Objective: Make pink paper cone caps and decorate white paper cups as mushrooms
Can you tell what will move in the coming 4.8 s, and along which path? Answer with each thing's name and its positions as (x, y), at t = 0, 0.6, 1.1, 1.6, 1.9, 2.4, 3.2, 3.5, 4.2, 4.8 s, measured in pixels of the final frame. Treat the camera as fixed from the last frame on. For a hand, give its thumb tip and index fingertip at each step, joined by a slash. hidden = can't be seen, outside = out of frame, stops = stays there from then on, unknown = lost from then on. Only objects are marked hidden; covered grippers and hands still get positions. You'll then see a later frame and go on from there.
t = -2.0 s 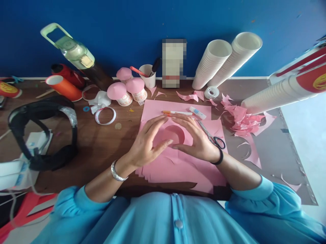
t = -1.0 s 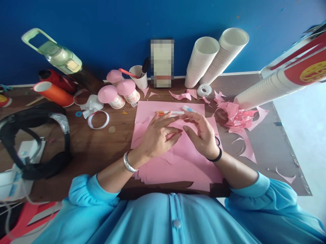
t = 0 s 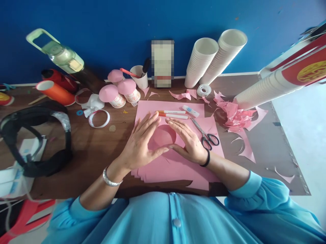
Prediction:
left hand: (167, 147)/(163, 117) (159, 143)/(157, 120) (162, 144)/(160, 122) (170, 171)/(158, 131) (169, 172)/(157, 133) (168, 170)/(159, 138) (165, 138)/(165, 114) (167, 151)/(163, 111) (183, 144)/(187, 125) (180, 142)/(185, 132)
right hand: (167, 147)/(166, 121) (165, 151)/(164, 124) (166, 148)/(163, 125) (162, 161)/(162, 127) (163, 159)/(164, 126) (165, 160)/(167, 125) (163, 148)/(161, 121) (177, 135)/(175, 113) (187, 133)/(189, 116) (187, 132)/(188, 115)

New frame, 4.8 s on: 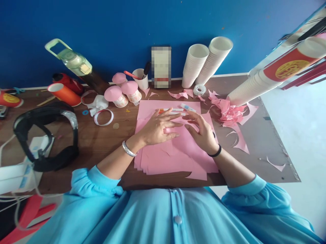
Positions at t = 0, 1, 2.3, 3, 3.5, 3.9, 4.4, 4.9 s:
paper cup mushroom with pink cone cap: (169, 130) (162, 131) (166, 132) (155, 123) (128, 109) (125, 107) (123, 106) (125, 104)
left hand: (179, 135)/(184, 126) (165, 142)/(162, 120) (164, 144)/(161, 121) (161, 131)/(154, 120) (136, 115)/(126, 109) (134, 114)/(125, 109) (132, 112)/(123, 108) (133, 111)/(124, 105)
right hand: (185, 125)/(186, 110) (157, 138)/(152, 122) (174, 120)/(167, 115) (178, 132)/(171, 125) (176, 134)/(169, 129) (174, 134)/(168, 131) stops

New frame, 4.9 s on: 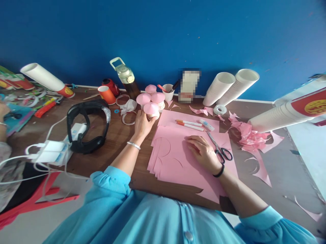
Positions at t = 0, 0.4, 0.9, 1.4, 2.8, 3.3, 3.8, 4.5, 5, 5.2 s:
left hand: (155, 117)/(149, 111) (155, 117)/(149, 110) (153, 120)/(148, 112) (163, 138)/(164, 130) (165, 156)/(167, 159) (162, 155)/(165, 159) (165, 157)/(168, 162) (168, 163)/(171, 167) (165, 162)/(168, 165) (163, 162)/(166, 164)
right hand: (190, 145)/(185, 143) (191, 145)/(185, 143) (191, 144)/(185, 142) (190, 144)/(185, 142) (193, 167)/(189, 166) (192, 165)/(188, 164) (191, 169)/(192, 161) (217, 166)/(212, 161) (201, 169)/(205, 161) (200, 169)/(201, 161)

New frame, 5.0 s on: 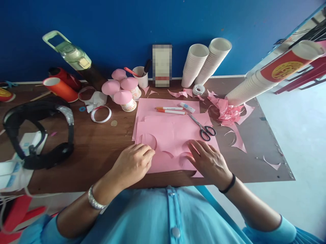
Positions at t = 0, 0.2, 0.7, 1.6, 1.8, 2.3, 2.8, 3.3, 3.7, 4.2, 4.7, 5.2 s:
white paper cup: hidden hidden hidden hidden hidden (194, 56) (194, 54) (206, 18) (163, 118) (165, 132) (164, 133) (171, 124)
left hand: (149, 155)/(152, 157) (147, 156)/(150, 157) (166, 156)/(171, 143) (161, 144)/(166, 133) (160, 144)/(164, 134) (188, 88)/(189, 67) (192, 89)/(197, 63) (194, 84)/(193, 55) (165, 130)/(160, 109) (163, 140)/(163, 121) (153, 142)/(155, 132) (152, 136)/(154, 131)
right hand: (187, 153)/(189, 145) (185, 153)/(186, 145) (176, 161)/(174, 153) (189, 111)/(187, 107) (190, 110)/(186, 108) (200, 49)/(198, 56) (195, 55)/(197, 56) (225, 5)/(217, 23) (179, 123)/(177, 124) (186, 132)/(182, 132) (162, 137)/(159, 123) (169, 130)/(171, 111)

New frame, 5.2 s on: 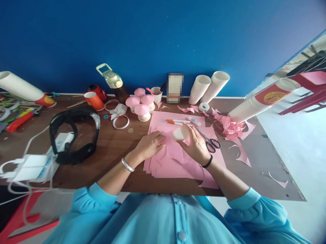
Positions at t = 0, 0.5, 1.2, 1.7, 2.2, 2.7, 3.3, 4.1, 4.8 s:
white paper cup: (181, 134) (198, 113) (179, 111) stops
thin white tape ring: (121, 122) (121, 122) (121, 122) (124, 124) (166, 141) (157, 132) (168, 143) (174, 146) (177, 145)
left hand: (162, 144)/(164, 139) (163, 141)/(165, 137) (161, 141)/(164, 138) (125, 130)/(125, 131) (163, 150)/(162, 152) (156, 141)/(154, 142) (166, 152)/(165, 153) (155, 147)/(155, 144) (155, 141)/(156, 136)
right hand: (179, 138)/(182, 122) (195, 118)/(202, 104) (183, 116)/(183, 99) (195, 144)/(190, 139) (183, 165)/(182, 168) (184, 164)/(182, 167) (185, 165)/(185, 170) (183, 153)/(183, 158) (183, 153)/(182, 158)

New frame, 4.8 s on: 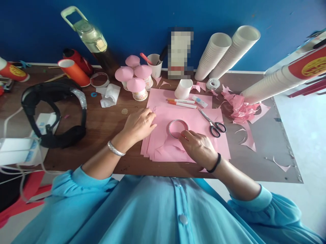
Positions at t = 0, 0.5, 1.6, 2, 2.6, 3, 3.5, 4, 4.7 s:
thin white tape ring: (178, 129) (176, 133) (179, 135) (176, 135) (174, 135) (175, 135) (177, 135) (176, 134) (172, 132)
left hand: (153, 124)/(153, 119) (152, 119)/(152, 118) (163, 139)/(166, 135) (156, 134)/(156, 136) (153, 131)/(153, 133) (153, 131)/(153, 133) (160, 151)/(159, 149) (156, 150)/(158, 154) (153, 150)/(154, 153)
right hand: (184, 137)/(183, 142) (182, 142)/(181, 146) (186, 144)/(185, 145) (182, 143)/(183, 147) (183, 145)/(181, 148) (183, 145)/(183, 147) (189, 146)/(186, 144) (185, 143)/(183, 146) (183, 140)/(180, 144)

